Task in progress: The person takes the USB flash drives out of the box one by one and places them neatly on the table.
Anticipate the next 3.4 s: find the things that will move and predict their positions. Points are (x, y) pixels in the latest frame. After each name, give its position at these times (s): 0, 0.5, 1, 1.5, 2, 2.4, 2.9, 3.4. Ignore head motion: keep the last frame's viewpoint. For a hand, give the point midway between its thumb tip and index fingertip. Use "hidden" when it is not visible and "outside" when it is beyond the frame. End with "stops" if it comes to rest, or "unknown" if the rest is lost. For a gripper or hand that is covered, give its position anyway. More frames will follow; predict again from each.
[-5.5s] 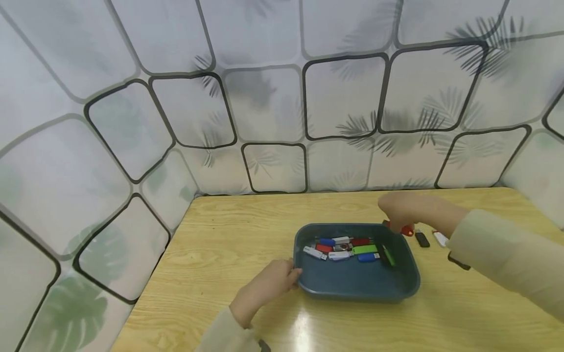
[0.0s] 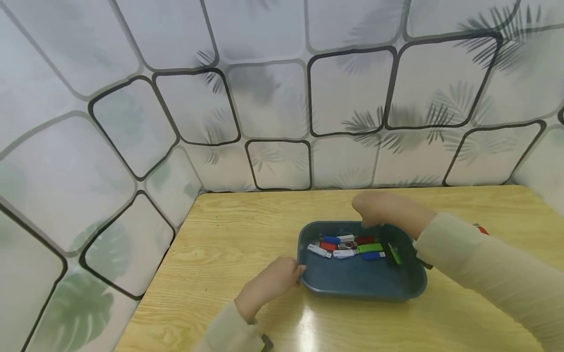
long white USB flash drive: (319, 250) (319, 250) (311, 249) (314, 263) (328, 265) (328, 264) (329, 262) (321, 242)
right hand: (367, 223) (339, 241) (319, 251) (317, 262) (320, 255) (325, 261) (325, 259) (330, 247)

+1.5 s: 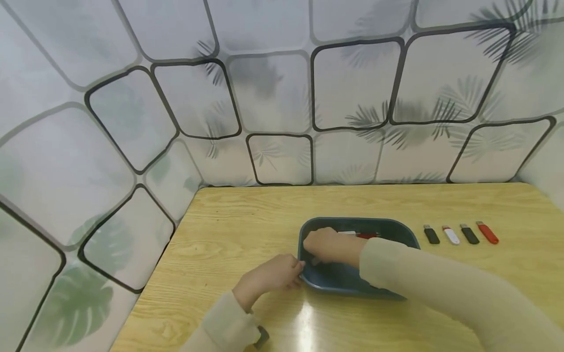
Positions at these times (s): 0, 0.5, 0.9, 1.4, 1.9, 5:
long white USB flash drive: (315, 260) (329, 263) (330, 261) (331, 259) (322, 240) hidden
right hand: (318, 259) (321, 252) (326, 259) (326, 256) (332, 245) unknown

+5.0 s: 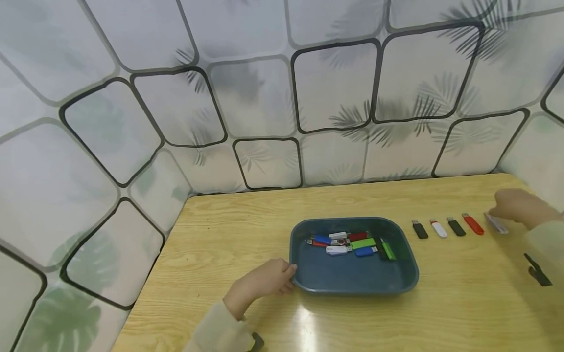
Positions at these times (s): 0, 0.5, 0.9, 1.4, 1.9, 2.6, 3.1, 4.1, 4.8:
long white USB flash drive: (338, 249) (338, 249) (338, 249) (338, 249) (338, 249) (332, 251) (333, 254) (335, 261) (343, 261)

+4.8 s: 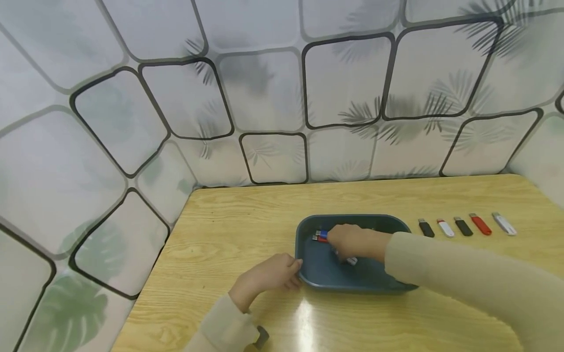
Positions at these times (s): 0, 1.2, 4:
long white USB flash drive: (348, 258) (382, 226) (444, 262)
right hand: (340, 254) (380, 225) (443, 237)

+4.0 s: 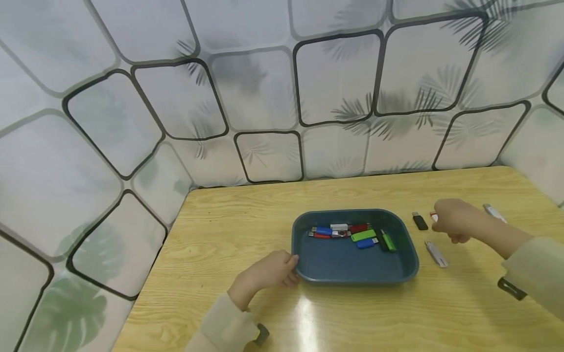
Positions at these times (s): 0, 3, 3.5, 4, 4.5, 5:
green USB flash drive: (388, 241) hidden (359, 258) (358, 256) stops

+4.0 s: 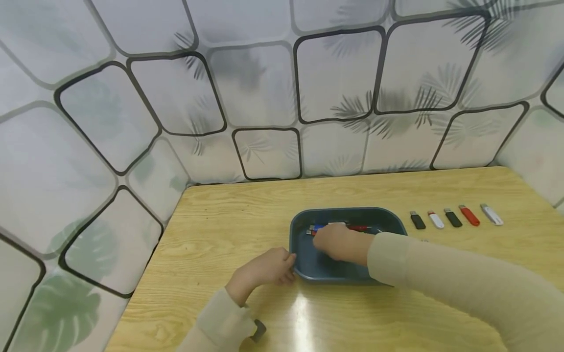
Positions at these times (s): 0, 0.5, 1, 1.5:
green USB flash drive: (356, 255) (355, 253) (354, 251) (355, 243)
right hand: (329, 249) (331, 248) (341, 245) (341, 240)

